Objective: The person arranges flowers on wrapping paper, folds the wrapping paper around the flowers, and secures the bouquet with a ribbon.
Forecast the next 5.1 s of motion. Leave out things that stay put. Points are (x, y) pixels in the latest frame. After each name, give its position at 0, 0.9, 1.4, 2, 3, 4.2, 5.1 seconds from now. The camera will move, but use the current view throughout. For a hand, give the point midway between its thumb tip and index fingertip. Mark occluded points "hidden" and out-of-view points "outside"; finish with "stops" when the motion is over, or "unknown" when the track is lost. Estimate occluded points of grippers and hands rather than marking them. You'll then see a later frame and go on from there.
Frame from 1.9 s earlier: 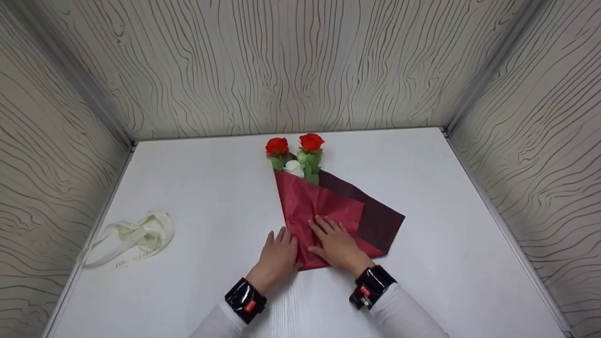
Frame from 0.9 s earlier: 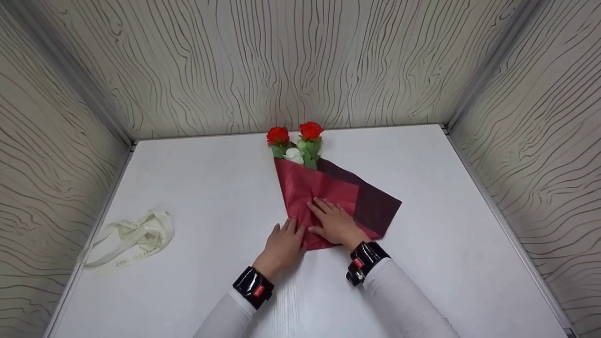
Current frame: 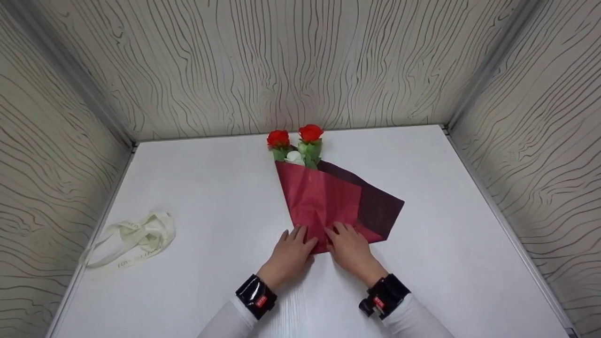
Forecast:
right hand: (334, 245) (357, 240) (343, 255) (357, 262) (377, 247) (357, 240) (336, 236)

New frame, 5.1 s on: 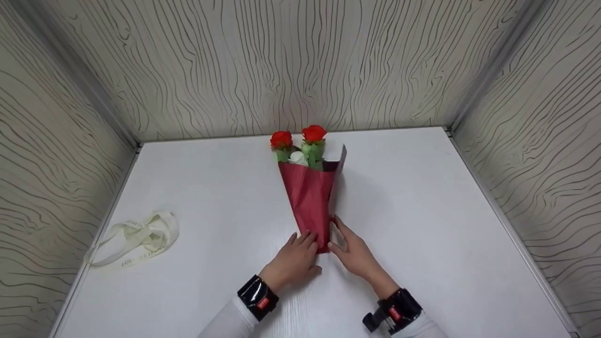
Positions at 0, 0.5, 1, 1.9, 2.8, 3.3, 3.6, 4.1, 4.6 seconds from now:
rose bouquet in red wrapping paper: (309, 190) (305, 189) (298, 189) (296, 190) (299, 203) stops
left hand: (327, 263) (325, 260) (321, 244) (315, 246) (317, 274) (315, 272) (318, 261) stops
right hand: (339, 237) (331, 238) (329, 233) (325, 246) (326, 250) (321, 244) (320, 244) (320, 245) (323, 256)

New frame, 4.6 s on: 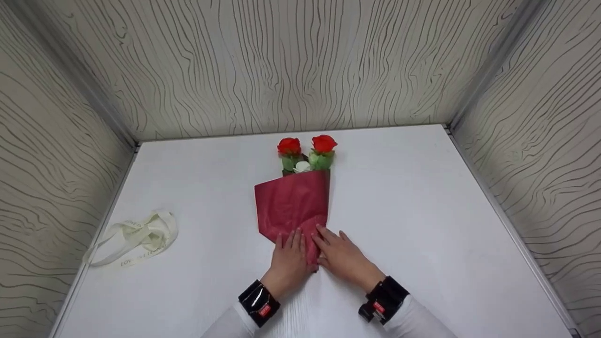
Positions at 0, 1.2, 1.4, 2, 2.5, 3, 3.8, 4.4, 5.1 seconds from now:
right hand: (322, 255) (331, 228) (334, 222) (338, 207) (335, 200) (336, 195) (333, 212) (331, 262) (331, 275)

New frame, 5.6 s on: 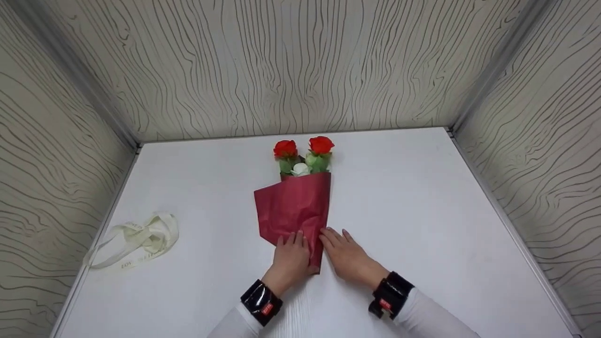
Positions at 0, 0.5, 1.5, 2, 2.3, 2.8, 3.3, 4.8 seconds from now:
rose bouquet in red wrapping paper: (298, 204) (298, 204) (301, 211) (301, 211) (301, 211) (301, 210) (301, 207) (289, 176)
left hand: (319, 261) (319, 263) (321, 273) (321, 273) (321, 273) (321, 271) (322, 268) (319, 233)
right hand: (334, 253) (335, 239) (341, 215) (341, 204) (341, 204) (347, 228) (353, 263) unknown

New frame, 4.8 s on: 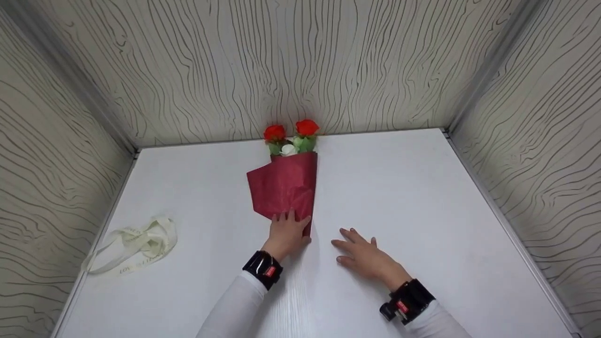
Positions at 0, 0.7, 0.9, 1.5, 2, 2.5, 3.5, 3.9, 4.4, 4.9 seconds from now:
cream ribbon: (141, 243) (141, 243) (141, 243) (141, 243) (141, 243) (133, 245) (211, 226) (253, 231) (276, 249) (300, 251)
left hand: (318, 235) (315, 227) (305, 224) (287, 223) (260, 222) (177, 238) (264, 231) (302, 236) (300, 234) (310, 238)

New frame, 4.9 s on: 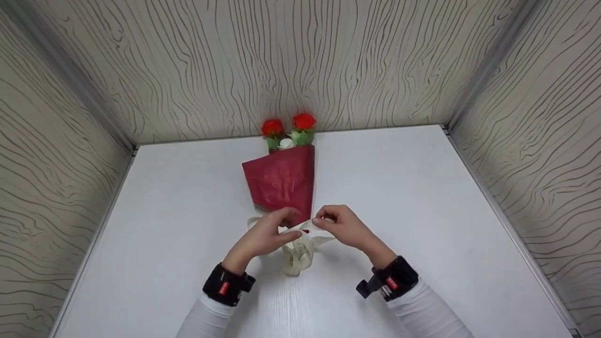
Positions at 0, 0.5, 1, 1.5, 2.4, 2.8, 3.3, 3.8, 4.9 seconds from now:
cream ribbon: (299, 248) (299, 243) (321, 200) (320, 187) (325, 209) (319, 209) (313, 211) (311, 189) (305, 232)
left hand: (309, 235) (287, 221) (218, 209) (172, 216) (330, 220) (323, 225) (284, 223) (222, 200) (317, 235)
right hand: (321, 231) (333, 230) (395, 206) (421, 184) (343, 206) (344, 208) (360, 217) (404, 197) (312, 230)

